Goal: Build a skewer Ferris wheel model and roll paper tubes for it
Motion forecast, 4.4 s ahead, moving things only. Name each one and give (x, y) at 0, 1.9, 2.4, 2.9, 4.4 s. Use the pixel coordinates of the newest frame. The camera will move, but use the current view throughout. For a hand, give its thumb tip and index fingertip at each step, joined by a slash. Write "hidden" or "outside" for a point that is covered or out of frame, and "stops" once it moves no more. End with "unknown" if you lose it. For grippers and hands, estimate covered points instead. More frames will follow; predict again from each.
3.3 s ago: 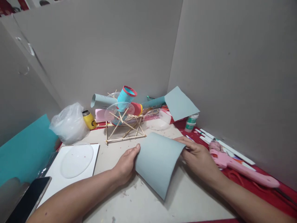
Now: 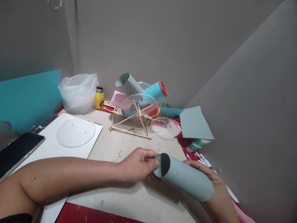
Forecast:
pale blue craft paper: (184, 177) (154, 188) (152, 177) (154, 169) (169, 169)
left hand: (165, 163)/(166, 169) (165, 156)/(155, 162) (146, 146)/(143, 151) (151, 143)/(144, 150) (152, 156)/(159, 159)
right hand: (183, 174)/(183, 168) (169, 165)/(166, 171) unknown

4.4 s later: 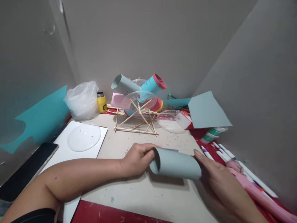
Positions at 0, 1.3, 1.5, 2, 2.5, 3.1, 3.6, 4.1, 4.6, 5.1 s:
pale blue craft paper: (175, 164) (182, 169) (183, 171) (183, 173) (184, 183) (186, 188) (176, 165) (172, 157) (177, 161) (182, 174)
left hand: (156, 152)/(164, 154) (161, 159)/(159, 166) (161, 160)/(157, 168) (160, 161)/(155, 166) (163, 162)/(173, 166) (161, 167)/(175, 169) (165, 164)/(163, 169) (163, 161)/(164, 164) (169, 161)/(160, 165) (168, 163)/(167, 168)

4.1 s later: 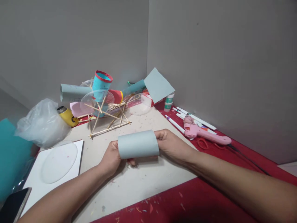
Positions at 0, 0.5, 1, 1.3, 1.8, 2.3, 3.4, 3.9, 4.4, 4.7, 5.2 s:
pale blue craft paper: (138, 144) (142, 146) (146, 156) (147, 163) (147, 174) (139, 159) (143, 131) (136, 139) stops
left hand: (133, 152)/(135, 153) (135, 150)/(131, 157) (134, 153)/(136, 157) (130, 154)/(139, 154) (135, 165)/(143, 157) (128, 159)/(135, 147) (121, 136)/(122, 130) (131, 139)/(133, 148) stops
right hand: (143, 144)/(147, 151) (145, 150)/(142, 151) (146, 154)/(143, 151) (146, 152)/(142, 150) (156, 159)/(141, 156) (151, 133)/(148, 136) (153, 128)/(169, 140) (145, 141)/(151, 150) (146, 142)/(157, 150) (146, 141)/(154, 149) (145, 141)/(148, 148)

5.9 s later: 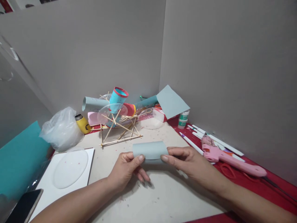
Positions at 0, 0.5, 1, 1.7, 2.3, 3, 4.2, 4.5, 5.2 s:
pale blue craft paper: (150, 152) (165, 137) (161, 140) (161, 139) (161, 139) (158, 142) (153, 150) (149, 156) (143, 151)
left hand: (146, 155)/(148, 163) (122, 135)/(124, 134) (79, 100)/(81, 91) (84, 114)/(88, 116) (95, 129)/(94, 131) (101, 132)/(99, 136) (142, 151)/(144, 153) (143, 157)/(145, 163) (136, 150)/(136, 156)
right hand: (160, 159)/(160, 164) (175, 141)/(185, 158) (170, 145)/(181, 160) (171, 146)/(177, 159) (172, 145)/(182, 161) (168, 149)/(173, 161) (162, 157)/(157, 161) (158, 164)/(151, 163) (164, 146)/(155, 144)

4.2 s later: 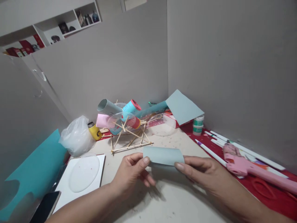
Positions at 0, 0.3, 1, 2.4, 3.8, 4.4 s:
pale blue craft paper: (163, 158) (160, 165) (154, 159) (161, 165) (161, 167) (162, 168)
left hand: (151, 159)/(154, 161) (153, 165)/(156, 172) (146, 158)/(146, 164) (154, 168)/(161, 177) (154, 169)/(162, 179) (155, 171)/(161, 183)
right hand: (173, 166)/(169, 170) (169, 173)/(162, 172) (174, 154)/(166, 152) (169, 171)/(162, 174) (167, 173)/(158, 172) (167, 176)/(172, 190)

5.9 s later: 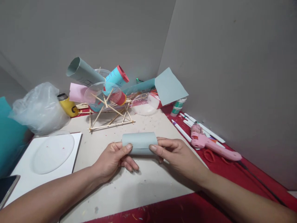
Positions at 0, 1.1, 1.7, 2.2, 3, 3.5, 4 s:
pale blue craft paper: (140, 143) (141, 142) (140, 144) (135, 138) (135, 142) (135, 146) (129, 139)
flat pale blue paper sheet: (169, 87) (169, 87) (169, 87) (169, 87) (179, 80) (177, 96) (190, 118)
left hand: (134, 143)/(138, 151) (132, 143)/(137, 151) (139, 151)/(142, 159) (133, 149)/(133, 160) (133, 153)/(132, 163) (133, 150)/(134, 155) (135, 154)/(139, 153)
right hand: (149, 145)/(154, 158) (156, 139)/(163, 157) (146, 150)/(150, 162) (160, 120)/(159, 122) (170, 96)/(167, 101) (189, 123)/(193, 138) (232, 107)/(244, 114)

